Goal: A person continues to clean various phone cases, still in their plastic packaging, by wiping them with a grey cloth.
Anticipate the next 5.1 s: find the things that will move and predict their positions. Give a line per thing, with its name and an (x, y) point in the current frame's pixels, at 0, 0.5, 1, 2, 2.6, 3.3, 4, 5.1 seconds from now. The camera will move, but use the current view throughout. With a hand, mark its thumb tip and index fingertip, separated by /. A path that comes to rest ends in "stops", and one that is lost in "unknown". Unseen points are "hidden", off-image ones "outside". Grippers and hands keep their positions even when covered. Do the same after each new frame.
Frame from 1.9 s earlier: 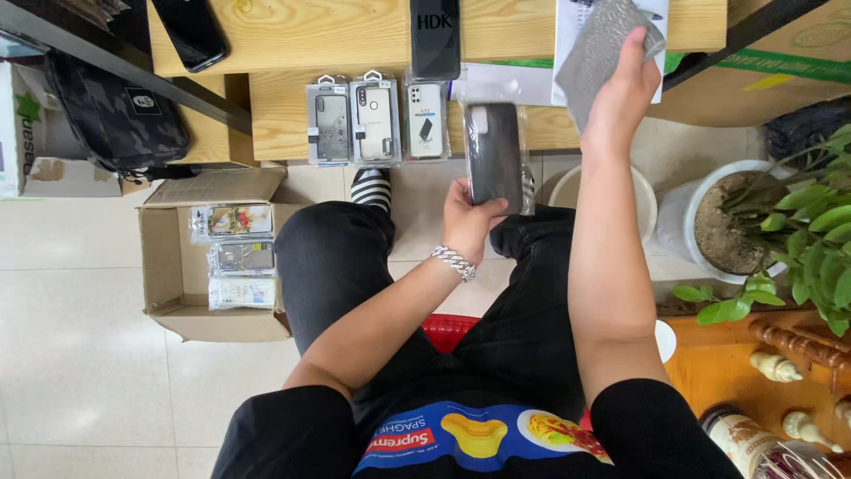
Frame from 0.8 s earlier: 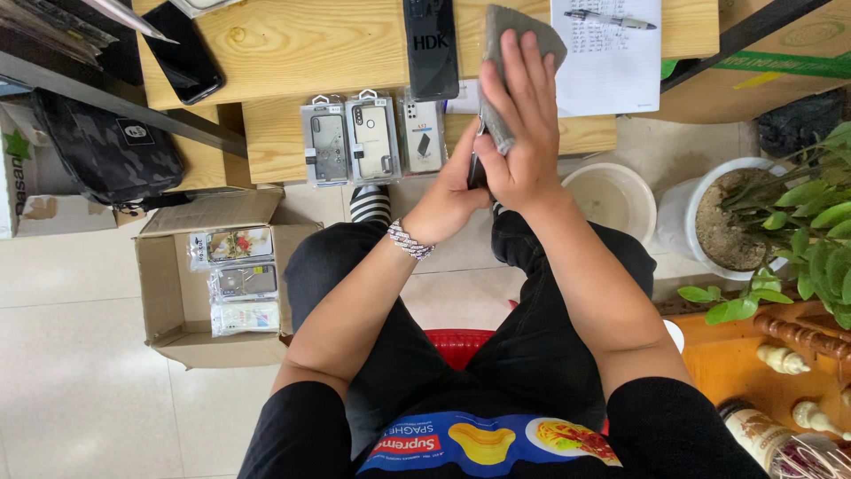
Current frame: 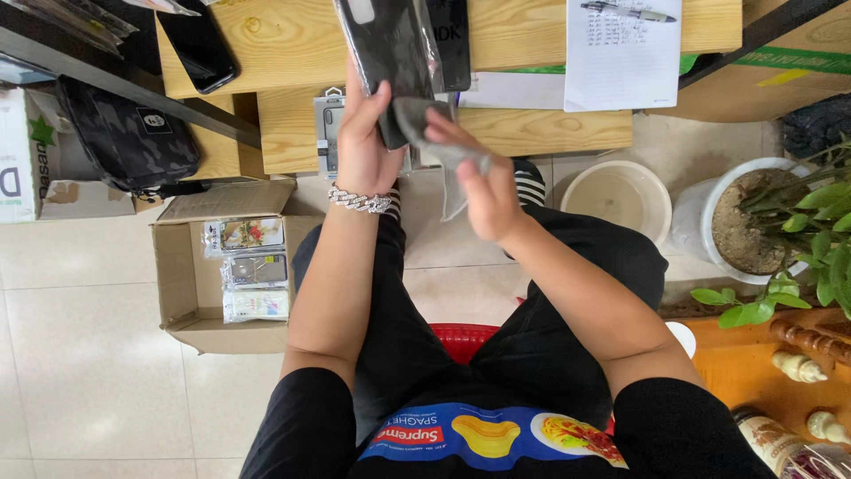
black phone case in clear plastic bag: (391, 67) (478, 197) (432, 57) (419, 80) (419, 100) (374, 76) (425, 88) (450, 82)
grey cleaning cloth: (445, 149) (512, 70) (446, 128) (503, 115) (509, 116) (473, 134) (536, 88) (519, 89)
left hand: (389, 91)/(370, 41) (487, 195)/(498, 97) (393, 105)/(409, 61) (455, 109)/(444, 81) (457, 129)/(453, 111) (414, 100)/(409, 86) (450, 129)/(454, 119) (450, 142)/(451, 87)
right hand: (460, 166)/(431, 136) (479, 139)/(484, 69) (418, 200)/(400, 149) (527, 118)/(494, 101) (517, 131)/(513, 90) (514, 129)/(493, 124) (567, 107)/(553, 87) (545, 101)/(528, 65)

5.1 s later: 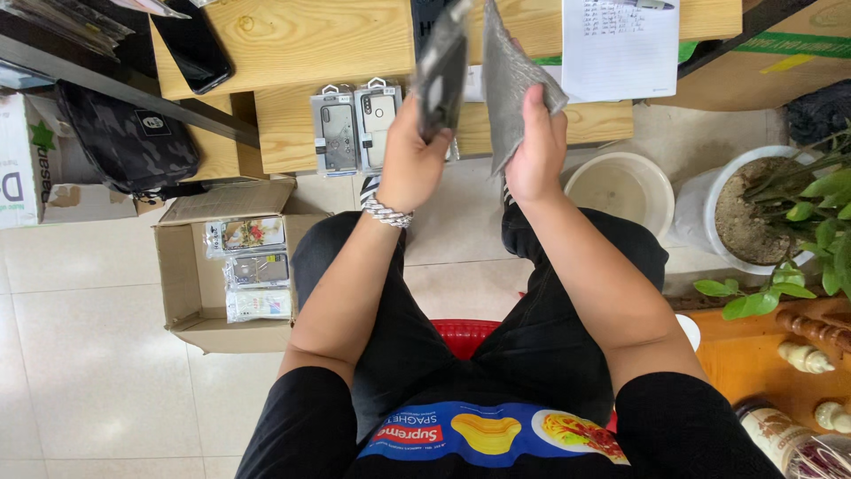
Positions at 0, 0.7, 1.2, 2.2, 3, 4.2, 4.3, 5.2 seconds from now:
black phone case in clear plastic bag: (441, 77) (412, 94) (373, 68) (465, 123) (418, 80) (442, 136) (409, 121) (457, 142)
grey cleaning cloth: (511, 82) (471, 130) (480, 96) (542, 71) (431, 140) (516, 99) (463, 127) (513, 97)
left hand: (444, 138)/(443, 82) (438, 131)/(421, 92) (401, 104)/(375, 65) (469, 156)/(467, 97) (375, 94)/(433, 88) (424, 94)/(454, 89) (379, 80)/(411, 68) (459, 114)/(459, 87)
right hand: (537, 94)/(519, 58) (473, 116)/(451, 105) (486, 122)/(471, 138) (540, 108)/(540, 48) (406, 210)/(390, 158) (538, 122)/(515, 61) (458, 197)/(443, 136) (560, 93)/(522, 72)

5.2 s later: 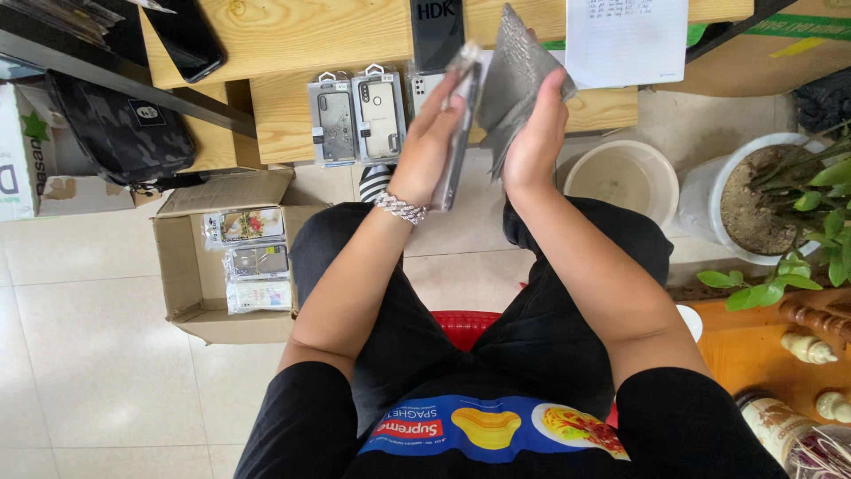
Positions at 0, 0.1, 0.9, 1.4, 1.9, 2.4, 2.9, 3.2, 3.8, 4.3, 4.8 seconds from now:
black phone case in clear plastic bag: (457, 133) (429, 107) (462, 139) (376, 74) (464, 159) (455, 153) (443, 175) (446, 171) (452, 163) (451, 163) (444, 202)
grey cleaning cloth: (515, 85) (508, 101) (501, 84) (409, 171) (493, 98) (500, 103) (469, 97) (478, 102) (496, 88) (510, 92) (472, 105)
left hand: (459, 103)/(459, 75) (422, 82)/(416, 55) (464, 112)/(448, 73) (361, 64)/(345, 32) (466, 116)/(464, 78) (467, 148)/(483, 95) (452, 143)/(464, 131) (467, 144)/(473, 143) (460, 149)/(469, 79) (450, 158)/(455, 65) (458, 153)/(475, 94)
right hand: (564, 81)/(524, 59) (528, 132)/(483, 76) (521, 97)/(498, 51) (431, 216)/(399, 174) (511, 124)/(489, 74) (530, 115)/(493, 90) (454, 155)/(435, 103) (464, 139)/(446, 94) (477, 161)/(465, 99) (539, 94)/(517, 55) (452, 170)/(437, 114)

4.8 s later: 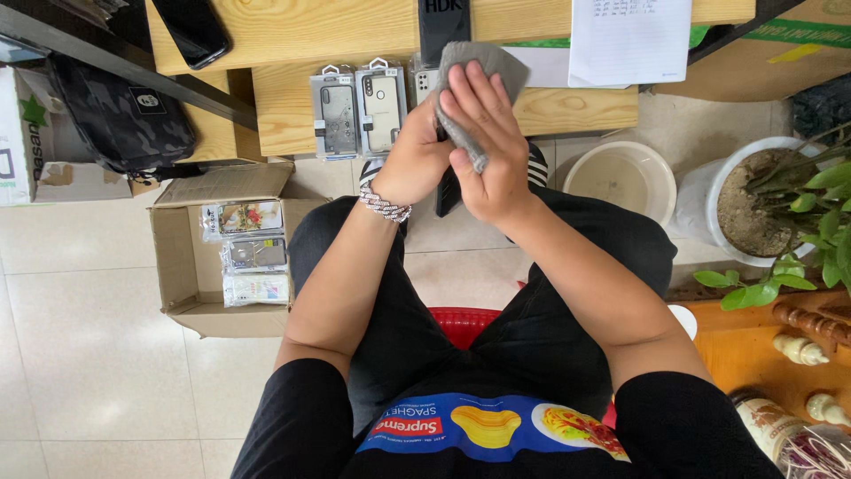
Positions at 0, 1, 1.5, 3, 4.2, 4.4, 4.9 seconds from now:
black phone case in clear plastic bag: (447, 193) (456, 156) hidden (389, 77) (477, 135) (476, 143) (455, 159)
grey cleaning cloth: (479, 93) (488, 81) (465, 123) (442, 113) (519, 86) (516, 74) (474, 76)
left hand: (462, 145)/(480, 85) (471, 137)/(473, 60) (478, 134)/(482, 100) (355, 51)/(359, 32) (477, 111)/(486, 87) (476, 114)/(483, 96) (456, 110)/(475, 86)
right hand: (458, 158)/(444, 102) (484, 116)/(483, 62) (437, 202)/(409, 140) (451, 145)/(439, 106) (533, 77)/(509, 35) (548, 48)/(509, 40) (462, 129)/(449, 77)

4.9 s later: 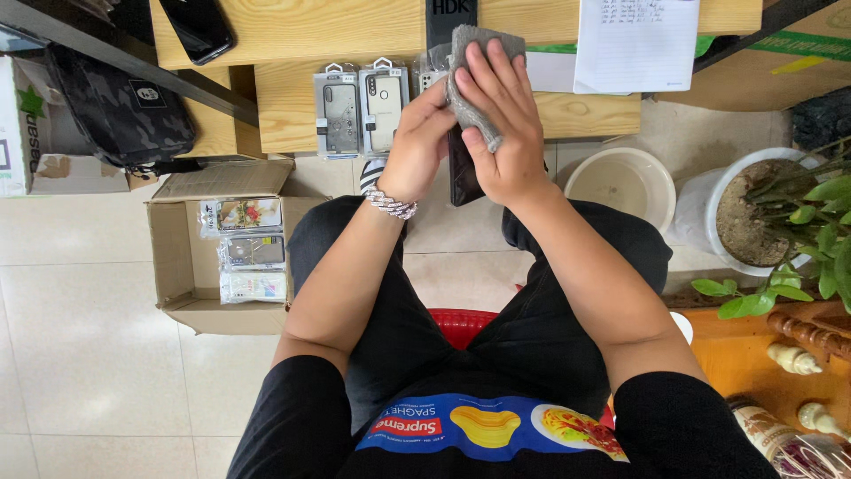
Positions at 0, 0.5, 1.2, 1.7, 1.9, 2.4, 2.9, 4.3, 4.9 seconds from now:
black phone case in clear plastic bag: (461, 162) (444, 59) (360, 40) (413, 49) (409, 51) (403, 45) (404, 51) (427, 77) (439, 73)
grey cleaning cloth: (484, 80) (476, 82) (442, 130) (497, 115) (483, 128) (485, 123) (421, 137) (470, 122) (533, 73)
left hand: (464, 114)/(484, 89) (424, 84)/(477, 66) (297, 33)/(343, 2) (445, 85)/(438, 64) (440, 86)/(428, 62) (432, 81)/(426, 61) (328, 59)/(413, 22) (388, 81)/(428, 63) (405, 68)/(395, 16)
right hand: (471, 133)/(459, 80) (443, 151)/(428, 96) (454, 147)/(426, 130) (530, 98)/(498, 86) (521, 106)/(499, 76) (541, 94)/(505, 81) (407, 224)/(383, 171) (470, 147)/(464, 96) (529, 120)/(527, 58)

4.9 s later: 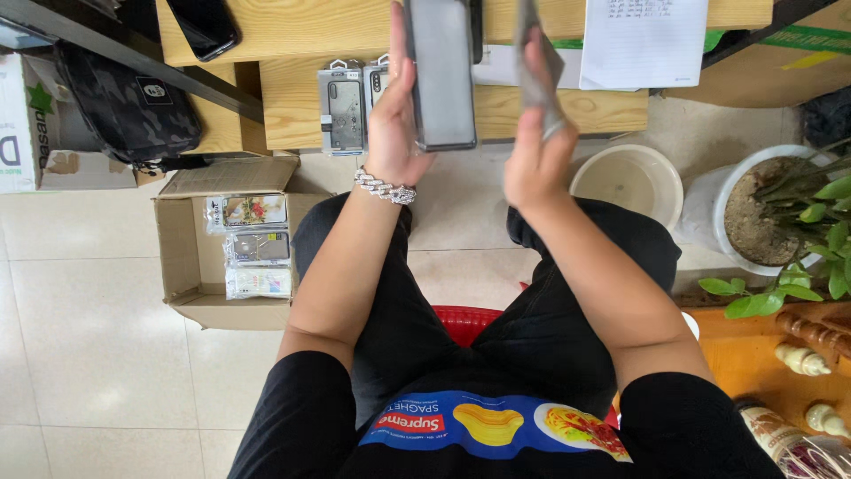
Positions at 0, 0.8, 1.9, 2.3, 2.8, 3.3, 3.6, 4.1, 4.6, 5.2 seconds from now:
black phone case in clear plastic bag: (443, 69) (476, 156) (475, 56) (473, 164) (506, 150) (403, 73) (409, 83) (470, 124) (472, 133) (474, 145)
grey cleaning cloth: (537, 69) (496, 73) (455, 129) (505, 73) (539, 96) (535, 81) (464, 112) (532, 75) (484, 97) (518, 81)
left hand: (408, 65)/(399, 12) (465, 121)/(480, 70) (384, 86)/(443, 24) (463, 129)/(481, 78) (498, 136)/(512, 76) (353, 39)/(356, 27) (374, 46)/(380, 28) (463, 111)/(473, 61) (473, 138)/(491, 136) (474, 140)/(497, 91)
right hand: (533, 116)/(531, 53) (491, 120)/(485, 59) (437, 182)/(420, 133) (488, 114)/(485, 57) (559, 102)/(522, 46) (547, 105)/(523, 68) (460, 132)/(455, 89) (545, 86)/(540, 34) (461, 160)/(435, 117) (539, 73)/(509, 52)

